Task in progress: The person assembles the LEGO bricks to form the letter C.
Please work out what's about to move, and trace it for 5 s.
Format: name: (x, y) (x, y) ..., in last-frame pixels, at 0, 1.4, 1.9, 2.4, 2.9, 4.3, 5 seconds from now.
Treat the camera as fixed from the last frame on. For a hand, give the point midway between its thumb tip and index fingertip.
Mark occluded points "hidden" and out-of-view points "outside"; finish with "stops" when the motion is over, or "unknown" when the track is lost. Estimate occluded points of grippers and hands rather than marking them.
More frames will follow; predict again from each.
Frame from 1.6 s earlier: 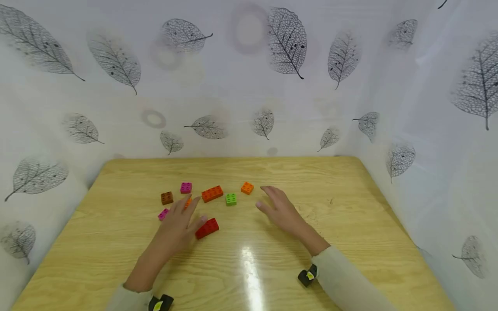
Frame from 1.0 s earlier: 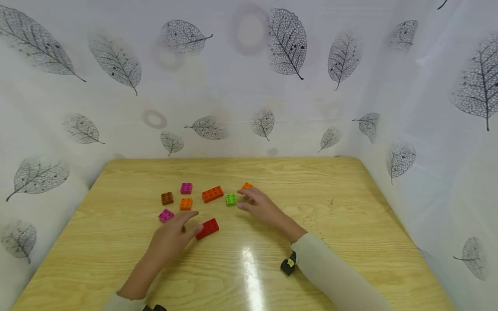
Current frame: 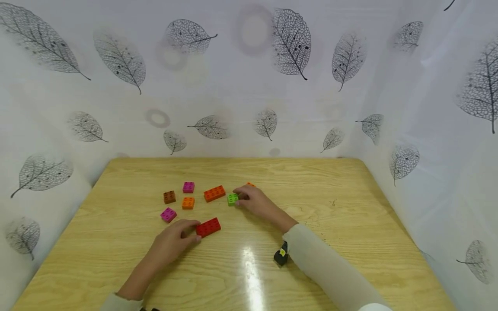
long red LEGO brick: (209, 228) (219, 226) (231, 226) (240, 225) (245, 224) stops
lime green square LEGO brick: (233, 199) (245, 208) (256, 212) (265, 215) (266, 217) (259, 220) (259, 220)
left hand: (200, 230) (213, 226) (224, 226) (232, 224) (238, 223) stops
right hand: (233, 198) (245, 208) (257, 213) (265, 215) (265, 218) (257, 221) (257, 221)

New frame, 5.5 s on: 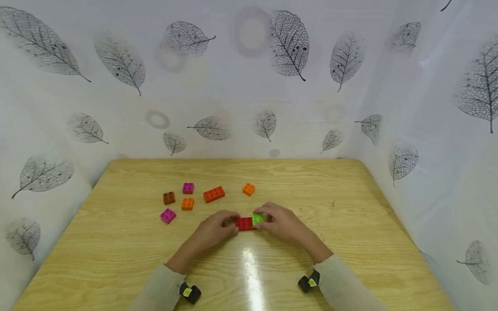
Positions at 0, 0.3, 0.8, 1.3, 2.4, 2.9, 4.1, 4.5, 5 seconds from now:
magenta square LEGO brick: (168, 216) (168, 216) (168, 216) (168, 216) (175, 214) (198, 219) (235, 221) stops
left hand: (238, 222) (230, 219) (192, 210) (170, 210) (178, 212) (201, 219) (238, 221) stops

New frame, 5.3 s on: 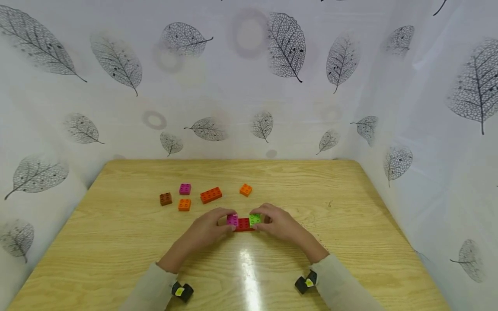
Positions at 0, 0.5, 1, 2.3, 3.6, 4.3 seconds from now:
orange square LEGO brick: (184, 205) (184, 205) (184, 205) (188, 208) (228, 217) (231, 218)
left hand: (235, 220) (215, 214) (190, 205) (188, 205) (231, 217) (235, 220)

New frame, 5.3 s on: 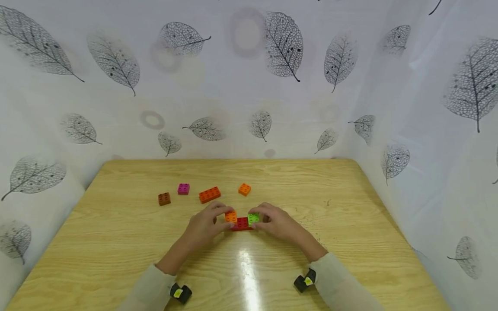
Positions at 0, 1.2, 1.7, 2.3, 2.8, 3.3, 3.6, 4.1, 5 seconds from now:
brown square LEGO brick: (164, 199) (164, 199) (164, 199) (164, 199) (164, 199) (164, 198) (166, 199) (176, 208) (208, 211)
left hand: (234, 219) (233, 216) (203, 207) (170, 197) (165, 195) (166, 197) (167, 198) (179, 207) (211, 212)

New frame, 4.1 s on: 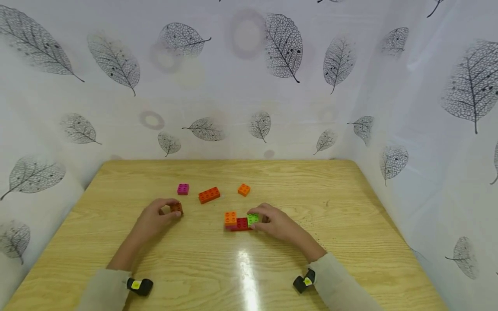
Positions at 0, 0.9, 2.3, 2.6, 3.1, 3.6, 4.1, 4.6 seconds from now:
brown square LEGO brick: (176, 208) (208, 211) (230, 213) stops
left hand: (178, 207) (210, 212) (234, 215) (234, 215) (234, 215) (215, 201) (188, 190) (184, 187)

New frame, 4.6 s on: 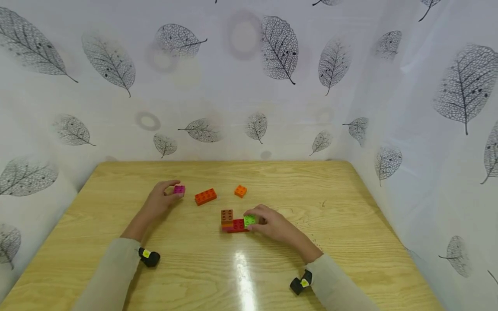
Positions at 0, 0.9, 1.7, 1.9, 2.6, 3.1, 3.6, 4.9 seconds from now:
magenta square LEGO brick: (179, 190) (180, 192) (185, 204) (190, 206) (214, 207) (224, 211) stops
left hand: (180, 188) (179, 192) (185, 204) (191, 207) (217, 208) (227, 212) stops

